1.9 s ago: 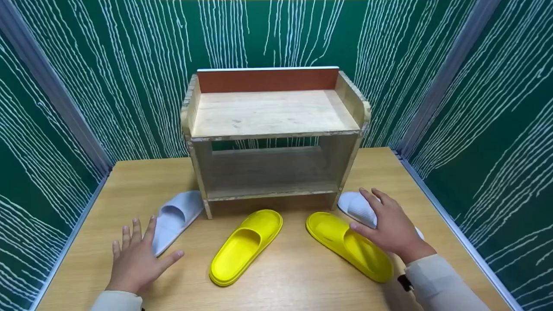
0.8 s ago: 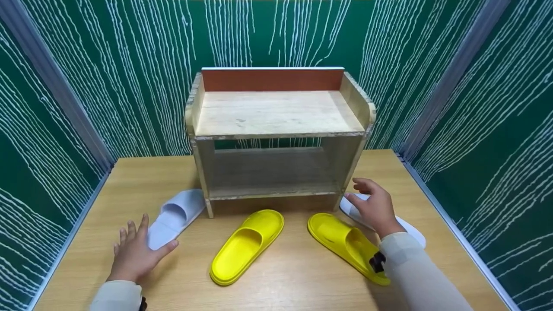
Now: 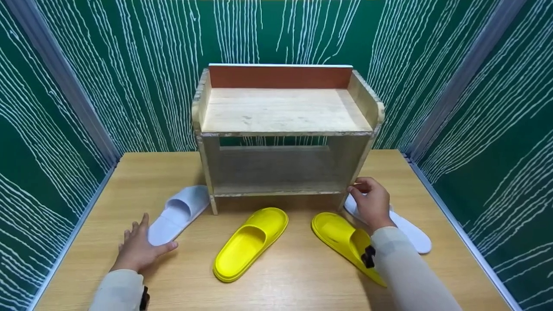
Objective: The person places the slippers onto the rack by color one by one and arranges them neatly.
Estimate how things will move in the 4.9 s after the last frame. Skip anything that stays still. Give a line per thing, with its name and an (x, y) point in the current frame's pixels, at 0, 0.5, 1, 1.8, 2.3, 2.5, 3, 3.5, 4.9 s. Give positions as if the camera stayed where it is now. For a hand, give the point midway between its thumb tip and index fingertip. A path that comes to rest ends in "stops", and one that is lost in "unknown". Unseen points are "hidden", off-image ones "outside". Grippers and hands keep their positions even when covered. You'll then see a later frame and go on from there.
white slipper: (178, 215) (178, 215) (179, 215) (173, 213) (166, 213) (163, 213) (161, 217) (160, 220) (224, 202)
left hand: (173, 226) (172, 228) (174, 233) (166, 227) (154, 225) (151, 226) (144, 231) (141, 233) (201, 215)

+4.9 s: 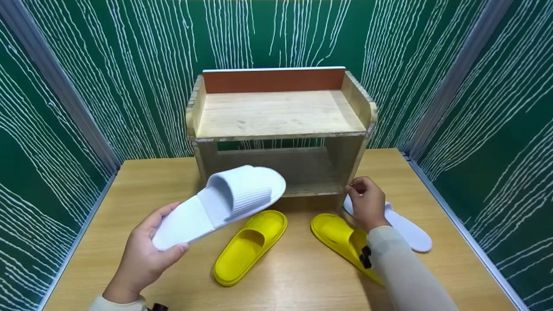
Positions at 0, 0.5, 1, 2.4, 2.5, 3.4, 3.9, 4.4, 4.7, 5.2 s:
white slipper: (219, 206) (225, 189) (227, 172) (218, 138) (218, 136) (219, 132) (219, 130) (219, 124) (220, 121) (220, 118)
left hand: (197, 220) (207, 209) (213, 192) (219, 159) (221, 156) (223, 155) (224, 154) (225, 145) (228, 143) (227, 139)

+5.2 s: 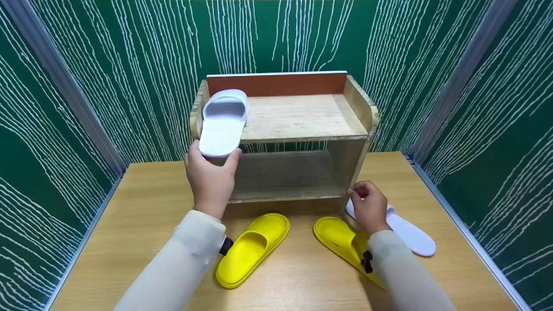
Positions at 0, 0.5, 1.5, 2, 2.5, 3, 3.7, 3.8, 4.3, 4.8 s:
left hand: (230, 143) (223, 154) (214, 177) (215, 189) (220, 194) stops
right hand: (362, 187) (362, 187) (362, 187) (361, 187) (362, 187) (371, 187) (415, 203) (418, 206) (420, 219) (420, 231)

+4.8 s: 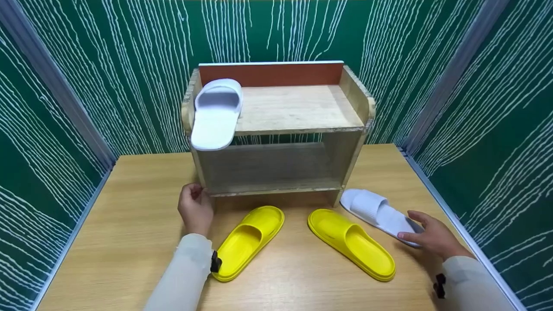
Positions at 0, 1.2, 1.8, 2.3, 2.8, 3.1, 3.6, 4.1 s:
white slipper: (383, 217) (383, 215) (388, 209) (403, 206) (405, 205) (399, 202) (381, 186) (354, 167)
right hand: (413, 222) (414, 225) (424, 216) (442, 212) (447, 209) (442, 204) (428, 191) (402, 173)

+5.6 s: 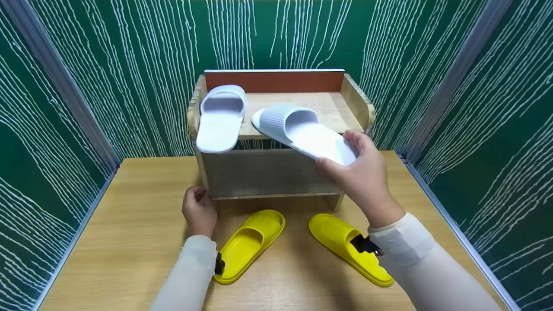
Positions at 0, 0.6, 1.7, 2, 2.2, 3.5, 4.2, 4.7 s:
white slipper: (303, 134) (293, 130) (293, 130) (290, 129) (287, 129) (271, 119) stops
right hand: (343, 144) (328, 142) (333, 153) (329, 154) (325, 156) (295, 146) (308, 147) (338, 158)

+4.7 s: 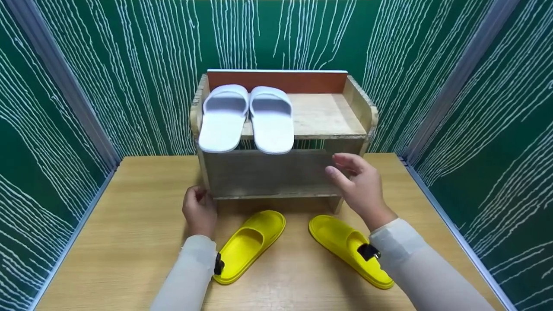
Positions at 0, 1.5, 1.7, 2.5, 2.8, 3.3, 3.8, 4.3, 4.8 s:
left hand: (219, 190) (218, 190) (219, 190) (238, 222) (242, 235) (247, 249) (245, 255) (243, 256) (244, 250)
right hand: (341, 160) (359, 185) stops

